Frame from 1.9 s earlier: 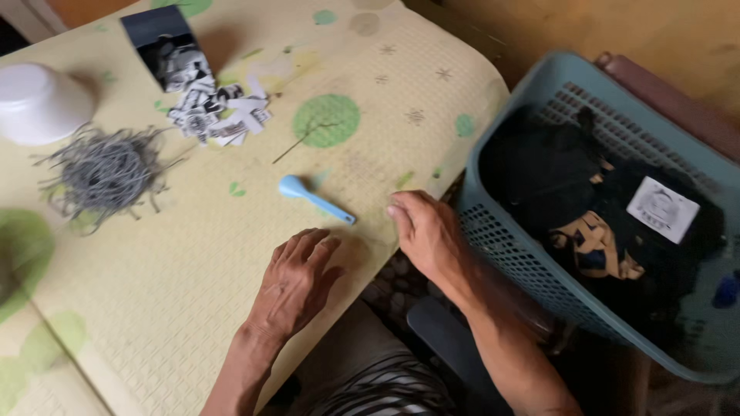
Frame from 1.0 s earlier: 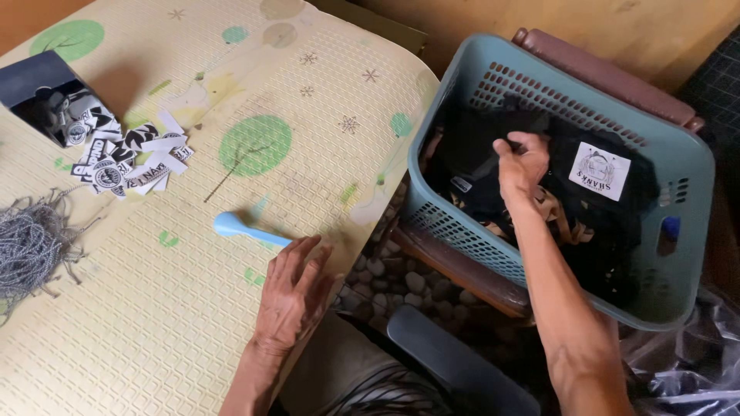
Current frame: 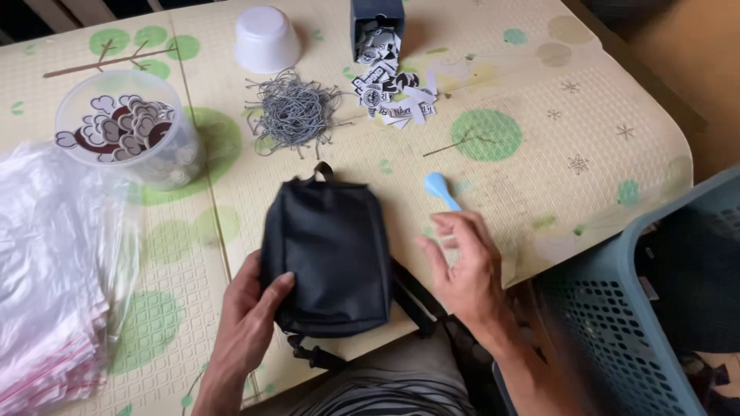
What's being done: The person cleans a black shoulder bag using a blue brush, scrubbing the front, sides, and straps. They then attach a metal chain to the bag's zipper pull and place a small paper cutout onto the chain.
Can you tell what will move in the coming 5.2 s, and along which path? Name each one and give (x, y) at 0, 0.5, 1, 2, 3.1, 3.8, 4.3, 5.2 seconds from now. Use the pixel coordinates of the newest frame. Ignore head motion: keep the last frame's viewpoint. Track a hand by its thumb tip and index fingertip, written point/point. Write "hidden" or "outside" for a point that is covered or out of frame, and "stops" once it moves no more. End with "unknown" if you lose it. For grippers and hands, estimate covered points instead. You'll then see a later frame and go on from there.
black shoulder bag: (328, 257) (325, 254) (311, 317) (321, 227) (332, 227) stops
blue brush: (445, 195) (449, 219) (418, 257) (369, 190) (278, 274) (318, 263) (332, 189) (379, 240)
left hand: (288, 272)/(292, 249) (292, 208)/(279, 181) (273, 262)/(231, 270) (262, 254)/(245, 222) (237, 237)/(248, 218) (272, 251)/(266, 224) (321, 291)/(278, 219) (326, 292)/(282, 218)
right hand: (420, 240)/(431, 219) (443, 245)/(449, 251) (402, 298)/(413, 291) (362, 201)/(377, 193) (290, 272)/(262, 270) (328, 260)/(301, 264) (338, 194)/(317, 179) (392, 238)/(371, 238)

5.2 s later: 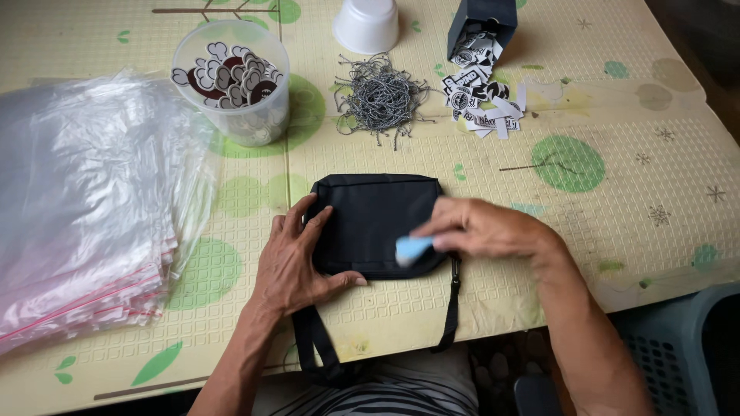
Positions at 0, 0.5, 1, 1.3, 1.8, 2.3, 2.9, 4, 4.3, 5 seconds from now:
blue brush: (425, 244) (452, 207) (376, 245) (399, 262) (451, 289) (434, 272) (393, 312) (325, 217) (331, 217) (336, 230)
left hand: (365, 287)/(330, 208) (363, 285)/(328, 207) (355, 296)/(324, 205) (354, 295)/(323, 207) (347, 245)/(325, 249) (335, 230)/(323, 246) (341, 259)/(332, 231) (276, 280)/(252, 248) (267, 282)/(251, 251) (289, 234)/(284, 246)
right hand: (436, 244)/(414, 240) (461, 213)/(445, 205) (384, 256)/(364, 241) (404, 271)/(386, 262) (459, 307)/(445, 268) (437, 290)/(434, 262) (403, 325)/(386, 306) (333, 226)/(316, 211) (346, 232)/(327, 217) (337, 231)/(326, 223)

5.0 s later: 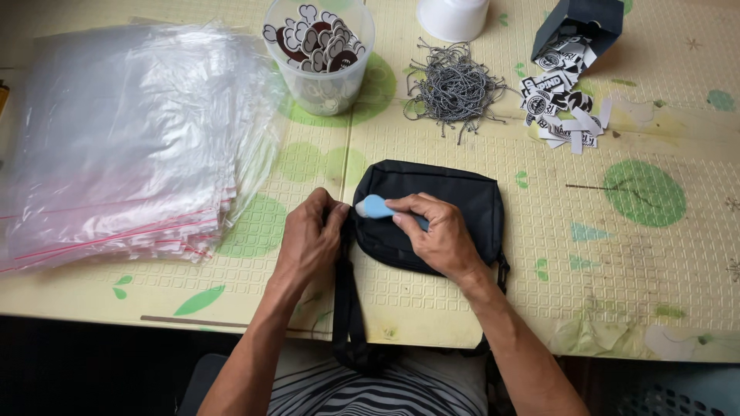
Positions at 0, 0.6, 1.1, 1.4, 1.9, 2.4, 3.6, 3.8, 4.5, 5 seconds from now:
black shoulder bag: (429, 216) (426, 216) (423, 215) (424, 215) (424, 219) (427, 220) (427, 220) (427, 220) (447, 220) (517, 205)
blue brush: (392, 211) (391, 237) (386, 234) (385, 238) (425, 179) (561, 206) (557, 298) (548, 280) (561, 298) (588, 292)
left hand: (344, 206)/(336, 217) (373, 205)/(372, 203) (388, 193)/(374, 195) (390, 194)/(375, 195) (376, 215)/(369, 186) (380, 214)/(370, 186) (482, 277)/(447, 257) (512, 307)/(493, 288) (507, 275)/(496, 262) (433, 236)/(427, 233)
right hand: (393, 213)/(384, 203) (391, 237)/(379, 230) (393, 237)/(377, 230) (389, 237)/(371, 231) (427, 183)/(415, 167) (566, 217)/(557, 194) (557, 314)/(554, 286) (547, 293)/(549, 265) (558, 287)/(535, 283) (609, 281)/(592, 258)

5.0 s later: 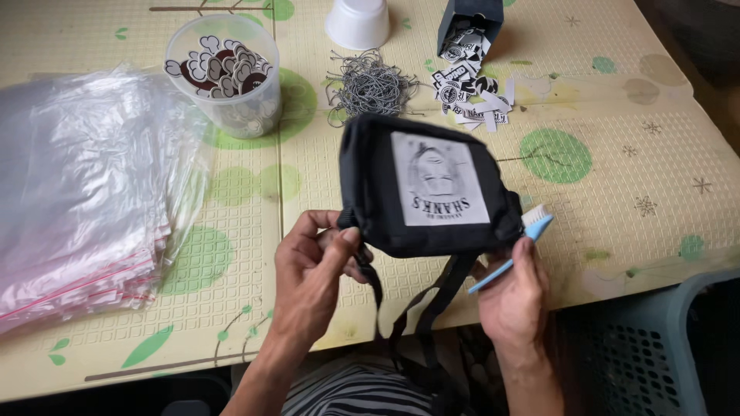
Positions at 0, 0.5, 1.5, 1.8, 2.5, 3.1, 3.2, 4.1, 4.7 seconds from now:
black shoulder bag: (428, 187) (367, 221) (358, 213) stops
blue brush: (512, 254) (450, 196) (405, 190) (450, 170) (424, 257) (382, 256) (372, 260) (336, 240) (393, 256)
left hand: (353, 229)/(350, 228) (304, 267)/(290, 228) (328, 264)/(309, 238) (342, 274)/(307, 233) (339, 259)/(307, 233) (340, 262)/(303, 223) (340, 266)/(299, 216) (341, 273)/(282, 207) (341, 270)/(307, 226)
right hand: (526, 240)/(510, 223) (437, 207)/(454, 176) (413, 200)/(400, 194) (458, 178)/(441, 165) (428, 247)/(408, 254) (385, 253)/(371, 256) (376, 257)/(359, 261) (338, 234)/(321, 237) (399, 266)/(386, 246)

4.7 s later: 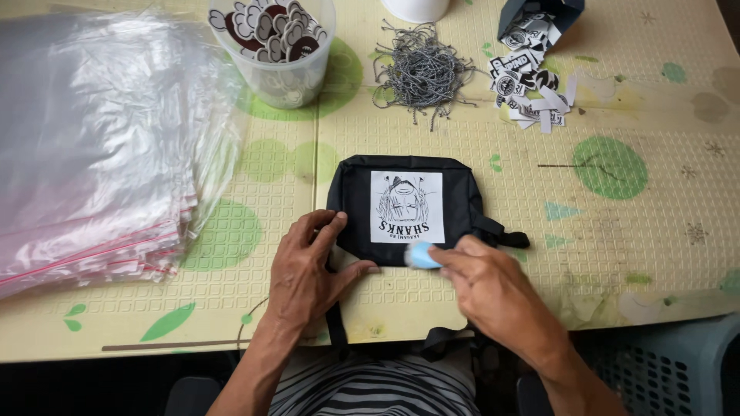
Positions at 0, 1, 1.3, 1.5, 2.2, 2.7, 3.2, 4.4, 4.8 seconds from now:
blue brush: (435, 260) (475, 262) (480, 271) (393, 254) (357, 214) (372, 186) (373, 205) (392, 196) (368, 190)
left hand: (376, 268)/(345, 216) (370, 216)/(341, 229) (367, 211)/(334, 227) (369, 211)/(336, 226) (335, 241)/(313, 226) (325, 204)/(329, 199) (348, 185)/(359, 190) (341, 188)/(344, 188) (338, 189)/(340, 187)
right hand: (440, 271)/(427, 248) (482, 282)/(476, 261) (483, 284)/(479, 266) (394, 268)/(390, 255) (361, 222)/(348, 210) (382, 197)/(373, 182) (383, 211)/(367, 199) (396, 203)/(384, 188) (383, 202)/(366, 196)

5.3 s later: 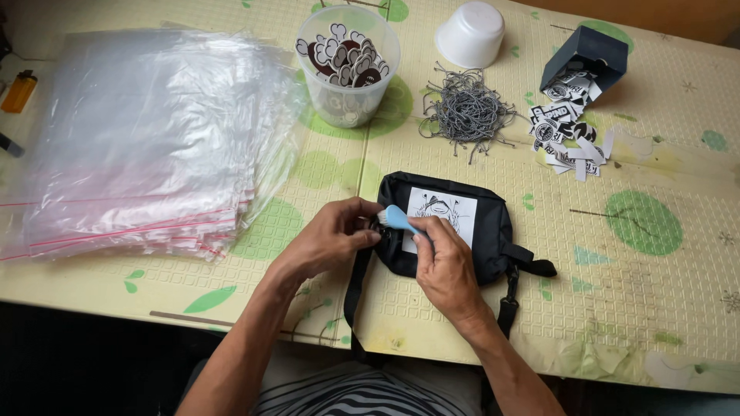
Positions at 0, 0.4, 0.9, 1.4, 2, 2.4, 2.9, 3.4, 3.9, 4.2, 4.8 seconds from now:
black shoulder bag: (443, 226) (444, 236) (447, 247) (448, 232) (450, 233) stops
blue brush: (408, 226) (404, 240) (409, 256) (408, 233) (391, 258) (391, 249) (375, 255) (381, 262) (419, 233) (426, 232) (396, 242)
left hand: (381, 237)/(384, 217) (354, 241)/(367, 225) (370, 253)/(377, 249) (355, 237)/(360, 230) (350, 239)/(360, 231) (345, 262)/(350, 216) (351, 261)/(332, 211) (353, 256)/(342, 216) (353, 253)/(352, 227) (347, 235)/(354, 236) (368, 265)/(337, 232)
right hand: (419, 232)/(408, 218) (413, 248)/(399, 234) (398, 268)/(415, 251) (414, 246)/(408, 220) (396, 266)/(389, 239) (398, 264)/(392, 235) (389, 260)/(367, 251) (393, 271)/(379, 248) (428, 248)/(418, 226) (430, 238)/(421, 217) (409, 251)/(388, 237)

